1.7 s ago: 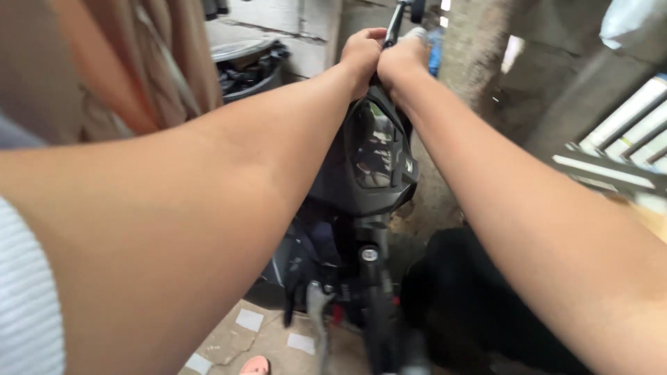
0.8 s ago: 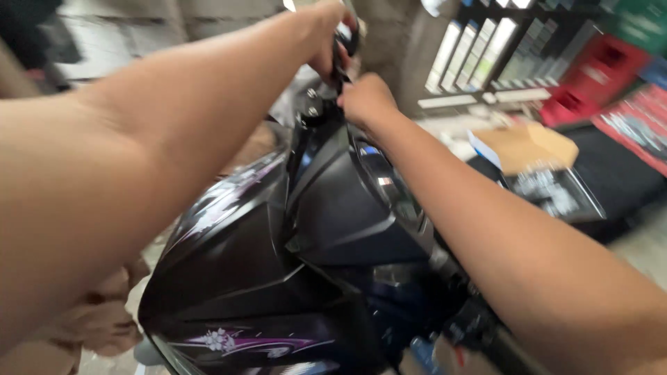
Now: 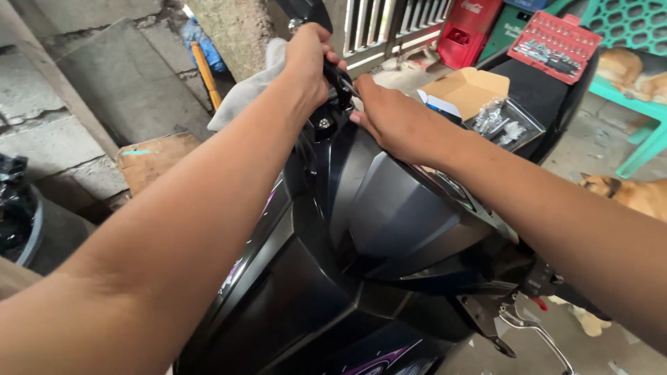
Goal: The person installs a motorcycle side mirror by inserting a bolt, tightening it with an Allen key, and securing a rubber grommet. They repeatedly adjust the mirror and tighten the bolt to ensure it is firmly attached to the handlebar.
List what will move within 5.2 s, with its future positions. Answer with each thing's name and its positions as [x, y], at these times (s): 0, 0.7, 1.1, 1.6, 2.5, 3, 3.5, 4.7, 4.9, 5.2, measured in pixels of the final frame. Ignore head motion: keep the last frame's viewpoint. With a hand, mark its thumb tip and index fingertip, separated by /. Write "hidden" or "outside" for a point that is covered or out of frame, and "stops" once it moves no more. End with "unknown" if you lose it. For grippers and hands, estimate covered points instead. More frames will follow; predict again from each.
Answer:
black side mirror: [311, 23] [327, 32] [317, 30] [317, 21] [325, 35] [329, 35] [327, 33] [346, 82] stops
silver Allen key: hidden [445, 78] [365, 91] [351, 67] [346, 90] [344, 102] hidden hidden [354, 88] [355, 85]
left hand: [325, 29]/[323, 36] [295, 23]/[325, 44] [290, 22]/[322, 46] [292, 16]/[322, 41] [294, 27]/[323, 47] [306, 18]/[326, 48] [291, 13]/[327, 44] [317, 31]/[324, 39] [316, 32]/[326, 42] [312, 31]/[326, 43]
right hand: [352, 117]/[366, 95] [446, 34]/[430, 69] [374, 88]/[375, 82] [373, 81]/[365, 75] [349, 92]/[379, 101] [353, 103]/[390, 99] [355, 101]/[379, 97] [351, 91]/[384, 100] [362, 90]/[380, 101] [362, 85]/[387, 97]

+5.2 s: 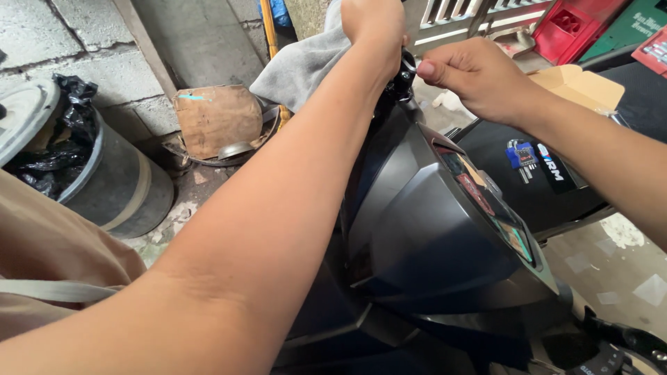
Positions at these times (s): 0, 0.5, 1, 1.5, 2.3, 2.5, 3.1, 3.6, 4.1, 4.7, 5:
black side mirror: [406, 63] [405, 62] outside outside outside outside outside outside outside outside hidden
silver Allen key: [410, 66] [410, 68] [419, 73] [455, 31] hidden hidden hidden [519, 72] outside outside outside
left hand: outside/[389, 6] outside/[392, 6] outside/[398, 8] outside/[395, 11] outside/[412, 18] outside/[415, 18] outside/[409, 21] outside/[403, 16] outside/[412, 9] outside outside
right hand: [419, 68]/[448, 88] [428, 59]/[438, 94] [432, 68]/[449, 92] outside outside outside outside [516, 25]/[517, 60] outside outside outside

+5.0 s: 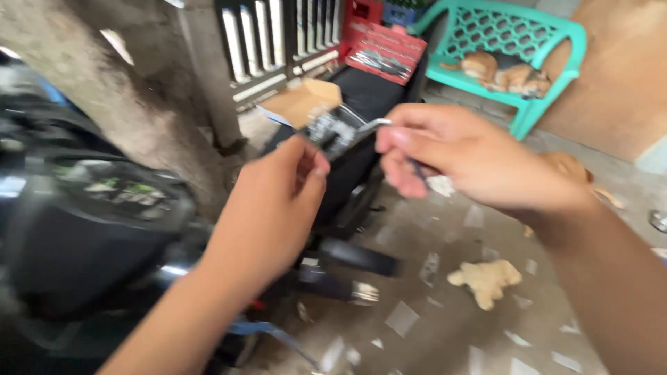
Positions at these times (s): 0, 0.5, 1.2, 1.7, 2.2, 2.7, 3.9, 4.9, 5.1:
silver Allen key: [388, 133] [437, 129] [382, 102] [356, 90] [356, 90] [356, 90] hidden hidden hidden
small clear plastic bag: [325, 127] [325, 127] [323, 102] [318, 114] [319, 105] [316, 104] [320, 99] [333, 91] [347, 72]
left hand: [319, 170]/[317, 171] [398, 145]/[388, 158] [333, 121]/[324, 119] [313, 110]/[305, 115] [306, 110]/[306, 114] [306, 106]/[304, 110] [304, 114]/[309, 120] [307, 100]/[301, 110] [310, 79]/[318, 87]
right hand: [401, 133]/[391, 152] [422, 119]/[416, 129] [345, 110]/[346, 106] [345, 75]/[341, 74] [334, 92]/[331, 93] [332, 99]/[327, 98] [327, 106]/[318, 112] [345, 66]/[344, 63] [337, 65]/[332, 60]

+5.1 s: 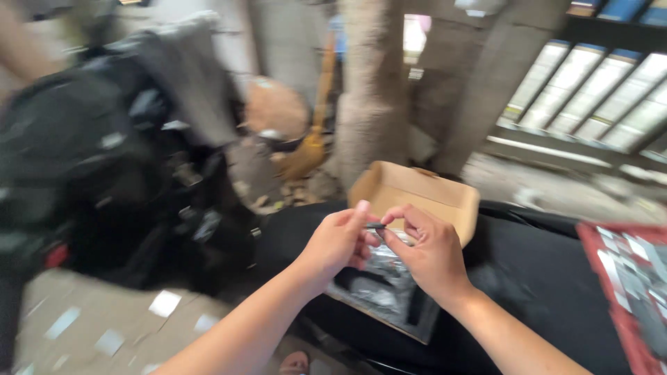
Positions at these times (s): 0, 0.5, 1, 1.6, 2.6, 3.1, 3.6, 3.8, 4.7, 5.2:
black side mirror: hidden outside outside outside outside [127, 2] [102, 5] stops
black rubber grommet cap: [375, 226] [190, 227] [49, 176] [75, 42] [82, 47] [79, 49] [70, 48] [70, 48] [55, 35] [68, 54]
black rubber grommet cap: hidden [163, 235] hidden hidden [74, 52] [76, 56] hidden hidden hidden hidden
left hand: [362, 213]/[372, 227] [155, 236]/[160, 228] [13, 194]/[23, 191] [45, 73]/[62, 84] [98, 58]/[97, 58] [103, 56]/[104, 59] [70, 52]/[69, 53] [68, 54]/[63, 53] [29, 43]/[11, 32] [69, 64]/[63, 55]
right hand: [385, 235]/[389, 224] [193, 224]/[183, 223] [51, 172]/[53, 164] [79, 39]/[76, 34] [76, 44]/[97, 36] [74, 43]/[83, 35] [70, 49]/[75, 46] [68, 48]/[73, 44] [61, 37]/[56, 28] [67, 47]/[66, 39]

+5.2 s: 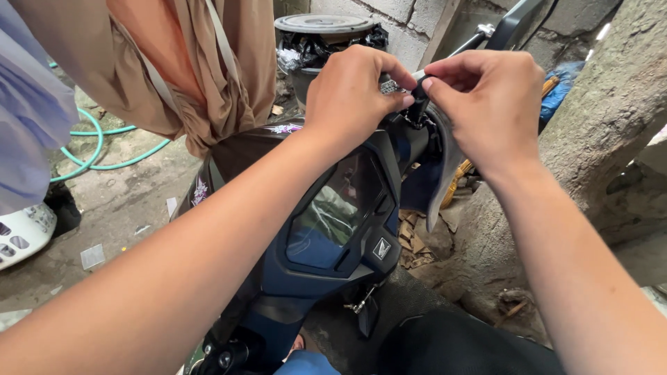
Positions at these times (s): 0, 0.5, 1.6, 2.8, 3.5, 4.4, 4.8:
black side mirror: [498, 31] [498, 31] [482, 33] [495, 34] [504, 29] stops
left hand: [413, 101]/[407, 83] [410, 100]/[401, 85] [419, 78]/[409, 91] [420, 81]/[411, 101] [411, 95]/[405, 87] [414, 87]/[403, 89] [416, 83]/[409, 91]
right hand: [427, 81]/[430, 68] [423, 82]/[422, 69] [417, 88]/[443, 72] [450, 81]/[447, 83] [421, 97]/[425, 71] [422, 92]/[430, 68] [423, 86]/[431, 82]

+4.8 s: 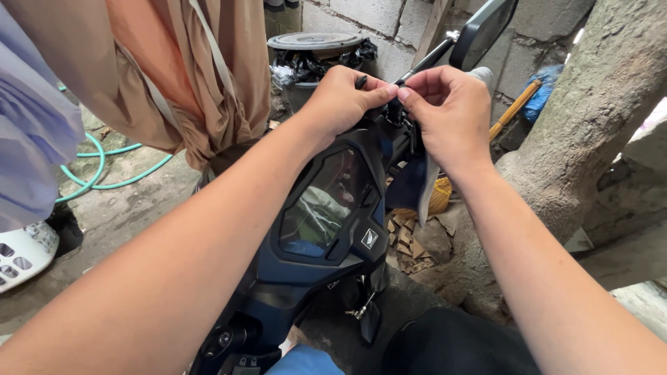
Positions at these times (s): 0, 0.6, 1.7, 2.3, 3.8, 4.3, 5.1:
black side mirror: [467, 37] [467, 36] [465, 41] [463, 41] [466, 34] [476, 33] [522, 58]
black rubber grommet cap: [361, 81] [370, 64] [377, 65] [371, 74] [372, 88] [345, 125] [263, 236]
left hand: [395, 88]/[389, 96] [407, 82]/[393, 77] [410, 86]/[378, 93] [400, 89]/[383, 97] [385, 106]/[396, 105] [379, 79]/[393, 95] [260, 215]/[259, 220]
right hand: [400, 91]/[407, 86] [404, 94]/[405, 96] [394, 95]/[416, 78] [405, 83]/[398, 82] [391, 70]/[388, 83] [395, 82]/[397, 82] [305, 235]/[271, 217]

